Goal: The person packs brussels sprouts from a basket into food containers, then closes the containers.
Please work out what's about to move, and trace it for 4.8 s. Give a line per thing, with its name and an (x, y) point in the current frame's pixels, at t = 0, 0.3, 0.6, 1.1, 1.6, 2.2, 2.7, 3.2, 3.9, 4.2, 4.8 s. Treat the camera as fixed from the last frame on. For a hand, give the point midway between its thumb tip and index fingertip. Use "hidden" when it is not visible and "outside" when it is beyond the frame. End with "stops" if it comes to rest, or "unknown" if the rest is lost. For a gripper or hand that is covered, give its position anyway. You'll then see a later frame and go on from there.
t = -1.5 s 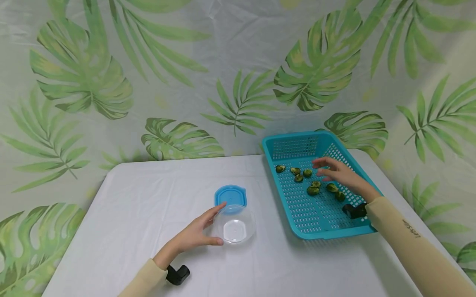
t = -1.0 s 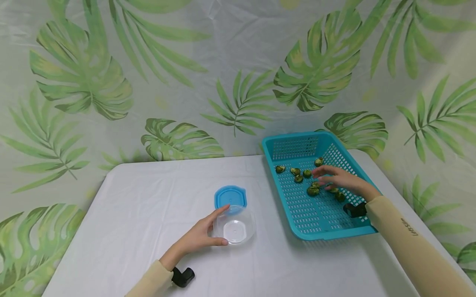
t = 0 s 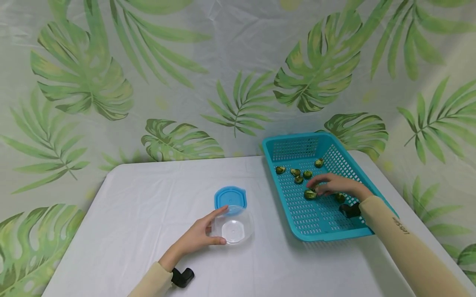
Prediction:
large green brussels sprout: (310, 194) (308, 196) (309, 196) (308, 190) (307, 184) (302, 181) (291, 184) (275, 195) (253, 206) (245, 212) (240, 220)
right hand: (313, 188) (310, 193) (308, 195) (308, 191) (308, 182) (304, 179) (293, 180) (277, 190) (255, 201) (247, 207) (241, 218)

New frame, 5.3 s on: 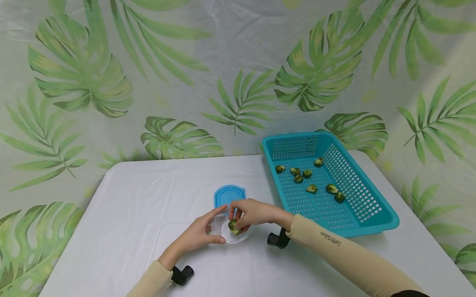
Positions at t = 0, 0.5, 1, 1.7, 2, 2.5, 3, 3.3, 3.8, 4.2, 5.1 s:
large green brussels sprout: (235, 226) (228, 236) stops
right hand: (237, 223) (240, 219) (249, 202) (268, 187) (283, 181) (301, 178) (310, 173) (314, 174) (315, 180) (312, 183) (314, 178)

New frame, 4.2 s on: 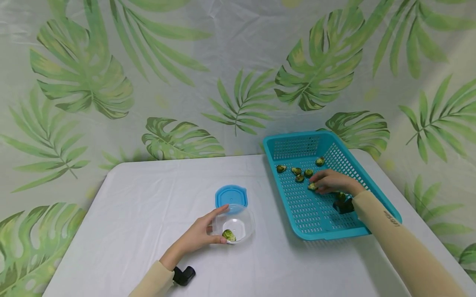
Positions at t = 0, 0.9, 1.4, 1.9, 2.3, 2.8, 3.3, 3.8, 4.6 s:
pale green brussels sprout: (313, 186) (314, 179) (308, 178) (298, 181) (289, 186) (274, 196) (260, 206) (246, 217) (236, 228)
right hand: (314, 183) (315, 177) (309, 175) (301, 179) (291, 183) (276, 193) (263, 205) (248, 217) (246, 225)

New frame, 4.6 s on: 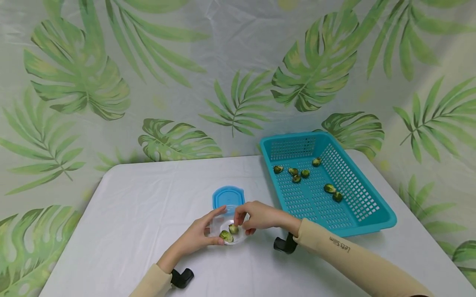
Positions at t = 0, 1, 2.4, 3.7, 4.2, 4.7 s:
right hand: (244, 226) (263, 193) (299, 172) stops

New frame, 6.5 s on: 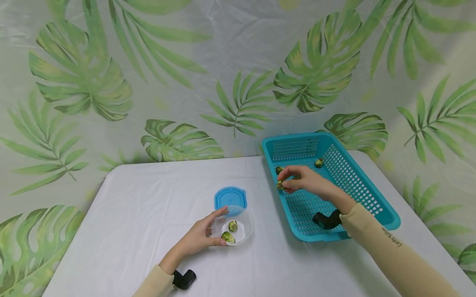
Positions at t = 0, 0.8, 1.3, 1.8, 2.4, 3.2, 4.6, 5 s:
small dark brussels sprout: (281, 186) (259, 199) (249, 211) (244, 218) (241, 235) stops
right hand: (283, 181) (262, 196) (251, 207) (246, 214) (246, 214) (252, 204) (303, 173) (308, 169)

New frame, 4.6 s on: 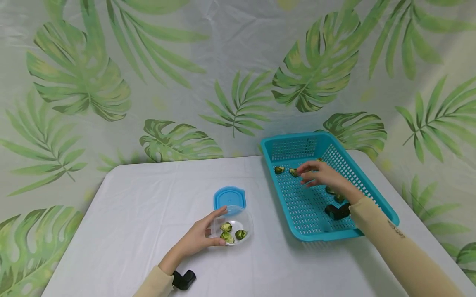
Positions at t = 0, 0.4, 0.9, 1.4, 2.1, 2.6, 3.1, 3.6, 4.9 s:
round green brussels sprout: (306, 174) (306, 174) (306, 174) (306, 174) (306, 174) (306, 173) (306, 177) (304, 178) (274, 188)
right hand: (302, 173) (307, 169) (310, 168) (309, 170) (308, 171) (306, 170) (304, 173) (303, 175) (277, 186)

